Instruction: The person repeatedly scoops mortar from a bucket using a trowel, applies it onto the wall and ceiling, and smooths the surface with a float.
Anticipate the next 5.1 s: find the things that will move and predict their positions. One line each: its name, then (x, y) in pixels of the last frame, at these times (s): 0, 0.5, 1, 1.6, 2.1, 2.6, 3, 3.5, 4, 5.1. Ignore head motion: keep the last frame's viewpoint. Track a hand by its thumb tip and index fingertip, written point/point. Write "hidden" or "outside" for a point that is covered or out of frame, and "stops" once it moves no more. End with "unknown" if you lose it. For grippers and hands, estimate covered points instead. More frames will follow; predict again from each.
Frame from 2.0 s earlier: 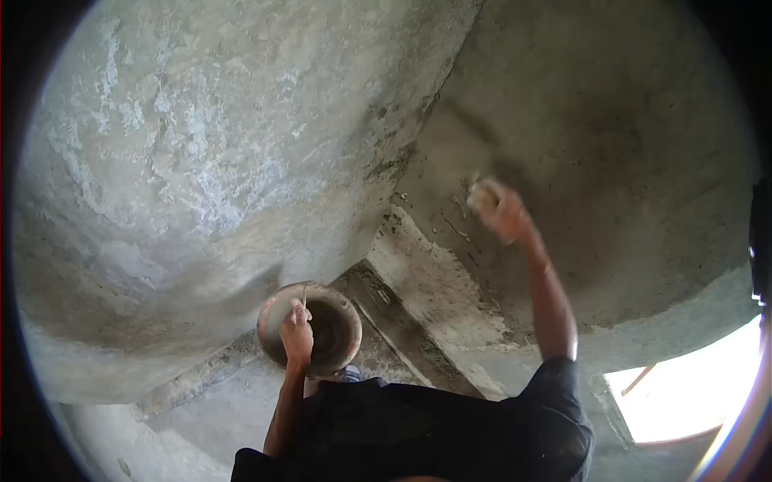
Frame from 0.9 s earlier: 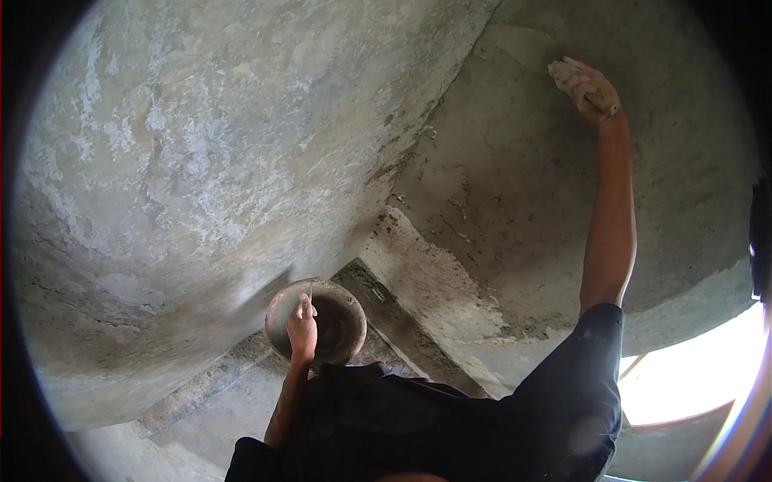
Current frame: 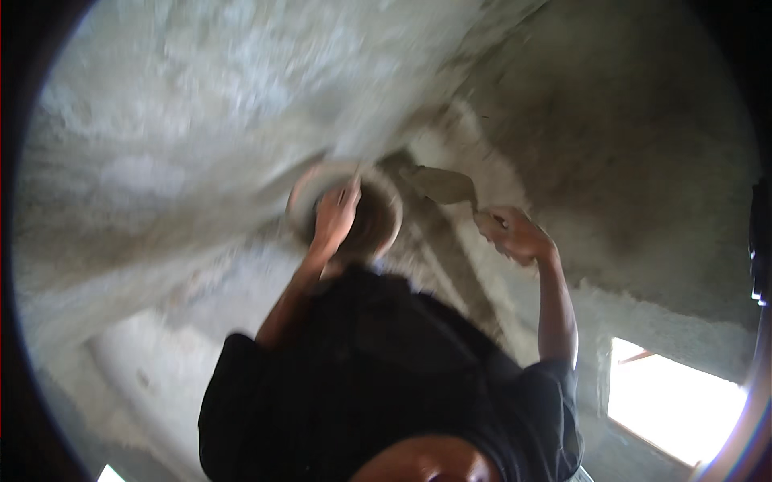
round mortar bucket with rope handle: (353, 213) (353, 220) (373, 242) (372, 227) (378, 227) (357, 221) (346, 216) (360, 209) (371, 213) (365, 220)
pointed trowel with wooden handle: (456, 189) (368, 237) (374, 274) (358, 226) (414, 243) (525, 105) (597, 45) (607, 32) (618, 30) (566, 142)
left hand: (358, 195)/(354, 187) (392, 187)/(381, 198) (432, 235)/(425, 250) (423, 229)/(420, 246) (337, 187)/(356, 198) (326, 186)/(348, 209) (319, 181)/(341, 201) (332, 175)/(350, 198) (348, 176)/(362, 201) (349, 185)/(358, 207)
right hand: (486, 236)/(484, 228) (381, 227)/(380, 224) (402, 274)/(401, 262) (391, 252)/(391, 243) (433, 273)/(444, 253) (529, 144)/(540, 134) (607, 74)/(594, 74) (630, 55)/(621, 61) (644, 53)/(630, 51) (567, 180)/(562, 163)

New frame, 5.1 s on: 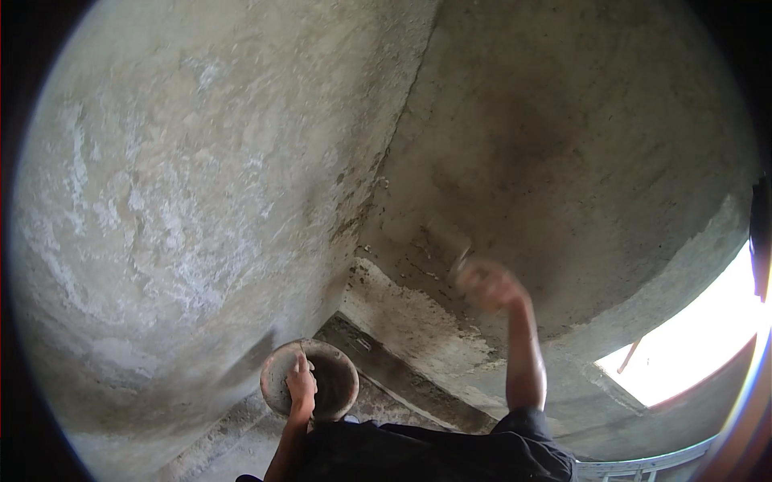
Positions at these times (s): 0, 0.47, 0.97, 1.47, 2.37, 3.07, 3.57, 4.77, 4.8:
round mortar bucket with rope handle: (317, 380) (334, 378) (354, 383) (357, 373) (321, 376) (314, 374) (314, 376) (307, 370) (307, 372)
pointed trowel with wooden handle: (451, 251) (360, 382) (343, 387) (337, 384) (472, 184) (515, 91) (469, 84) (335, 386) (331, 388)
left hand: (294, 355)/(308, 371) (343, 353)/(339, 366) (387, 353)/(379, 364) (374, 361)/(371, 373) (305, 344)/(318, 363) (287, 345)/(305, 365) (294, 347)/(306, 366) (328, 344)/(323, 357) (331, 345)/(324, 357)
right hand: (464, 280)/(456, 268) (376, 387)/(379, 381) (360, 395)/(359, 389) (362, 409)/(360, 399) (486, 225)/(480, 224) (543, 119)/(521, 116) (492, 109)/(479, 112) (349, 385)/(349, 382) (347, 385)/(347, 382)

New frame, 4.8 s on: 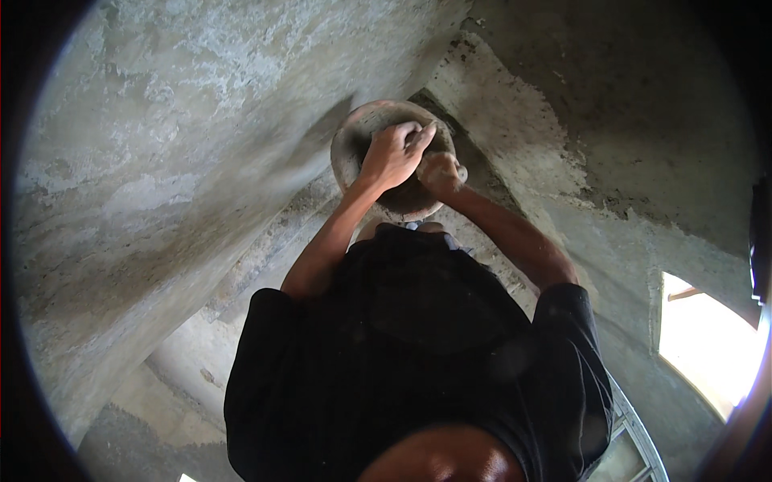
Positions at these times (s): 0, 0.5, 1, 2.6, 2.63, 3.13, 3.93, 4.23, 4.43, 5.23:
round mortar bucket with rope handle: (394, 161) (408, 185) (413, 174) (381, 187) (382, 185) (393, 170) (387, 181) (383, 175) (382, 169) (398, 177)
pointed trowel with wooden handle: (411, 178) (409, 214) (399, 168) hidden hidden hidden hidden hidden hidden (628, 5)
left hand: (433, 129)/(419, 144) (479, 177)/(467, 189) (465, 157)/(462, 172) (337, 142)/(362, 162) (336, 142)/(362, 162) (355, 128)/(378, 150) (352, 145)/(372, 166) (348, 137)/(371, 158) (346, 135)/(369, 159) (377, 135)/(391, 162)
right hand: (431, 178)/(431, 174) (429, 200)/(431, 190) (444, 199)/(446, 179) unknown

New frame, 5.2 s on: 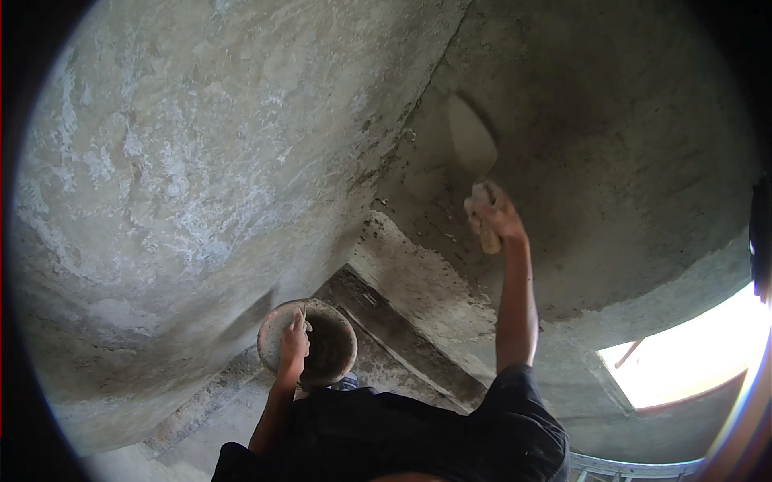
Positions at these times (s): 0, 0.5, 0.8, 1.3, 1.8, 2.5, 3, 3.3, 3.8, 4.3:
round mortar bucket with rope handle: (314, 343) (312, 340) (308, 336) (284, 345) (284, 358) (374, 368) (384, 399) (359, 397) (283, 394) (252, 372)
pointed trowel with wooden handle: (476, 152) (516, 57) (509, 60) (490, 102) (435, 231) (357, 369) (356, 398) (368, 393) (347, 376) (718, 350)
left hand: (294, 310)/(308, 332) (296, 311)/(312, 333) (288, 309)/(304, 331) (264, 317)/(284, 339) (269, 330)/(283, 348) (402, 356)/(393, 365) (415, 395)/(408, 404) (327, 359)/(343, 378) (281, 358)/(287, 380) (240, 338)/(250, 362)
right hand: (476, 190)/(475, 189) (527, 74)/(543, 89) (511, 82)/(528, 92) (489, 134)/(506, 133) (443, 276)/(449, 261) (370, 386)/(372, 384) (366, 412)/(367, 405) (383, 424)/(387, 412) (343, 413)/(338, 400) (675, 297)/(702, 330)

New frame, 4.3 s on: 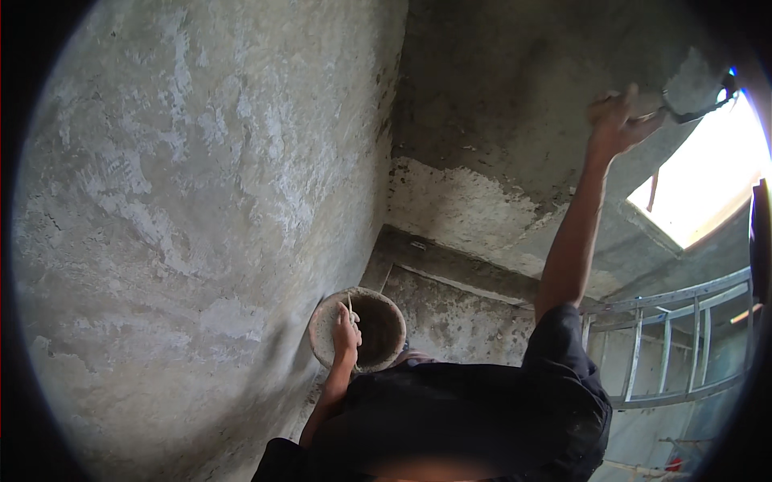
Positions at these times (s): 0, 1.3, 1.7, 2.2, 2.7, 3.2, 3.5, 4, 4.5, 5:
round mortar bucket with rope handle: (362, 330) (374, 308) (378, 294) (387, 284) (394, 301) (374, 311) (370, 330) (344, 350) (361, 343) (371, 317)
pointed trowel with wooden handle: (682, 106) (435, 270) (402, 310) (398, 318) (398, 337) (408, 308) (494, 210) (540, 84) (416, 284) (402, 326)
left hand: (339, 304)/(356, 323) (359, 301)/(368, 319) (372, 291)/(377, 305) (404, 261)/(396, 273) (445, 289)/(438, 296) (353, 288)/(362, 303) (356, 304)/(367, 319) (326, 348)/(341, 359) (341, 341)/(352, 353) (381, 307)/(378, 317)
right hand: (632, 87)/(664, 101) (440, 295)/(445, 295) (424, 319)/(429, 315) (406, 318)/(403, 314) (421, 347)/(413, 336) (439, 334)/(432, 338) (471, 254)/(467, 241) (475, 66)/(502, 68) (416, 312)/(426, 299) (429, 336)/(426, 323)

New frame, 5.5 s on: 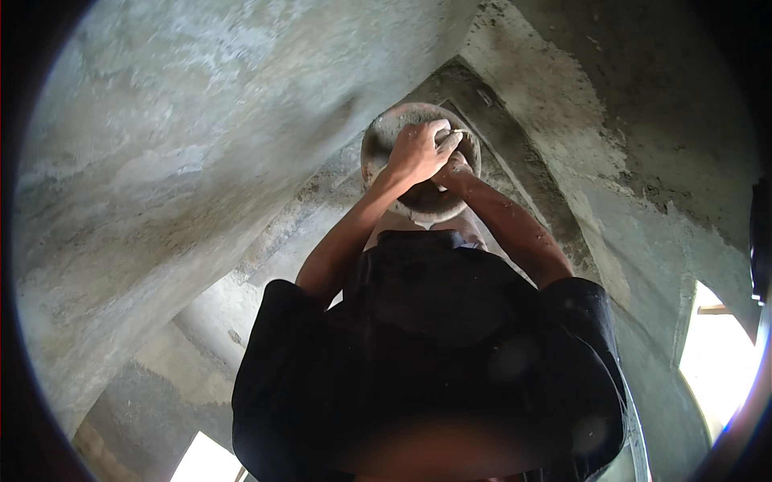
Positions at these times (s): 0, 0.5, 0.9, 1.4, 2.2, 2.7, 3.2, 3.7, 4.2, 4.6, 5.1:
round mortar bucket with rope handle: (421, 163) (469, 156) (484, 127) (484, 145) (461, 139) (436, 112) (421, 123) (386, 152) (391, 156) (402, 146) (414, 138)
pointed trowel with wooden handle: (425, 178) (439, 164) (454, 150) (480, 172) (444, 129) (462, 127) (484, 123) outside outside outside (453, 136)
left hand: (460, 137)/(444, 133) (532, 170)/(521, 162) (527, 131)/(513, 140) (541, 132)/(525, 139) (545, 178)/(546, 164) (421, 68)/(410, 73) (398, 88)/(409, 112) (352, 123)/(363, 134) (354, 129)/(366, 141) (379, 120)/(384, 127) (419, 109)/(416, 118)
right hand: (429, 169)/(427, 160) (469, 202)/(465, 194) (493, 157)/(482, 161) (506, 179)/(507, 164) (482, 155)/(471, 145) (492, 160)/(479, 147) (507, 158)/(506, 138) outside outside unknown

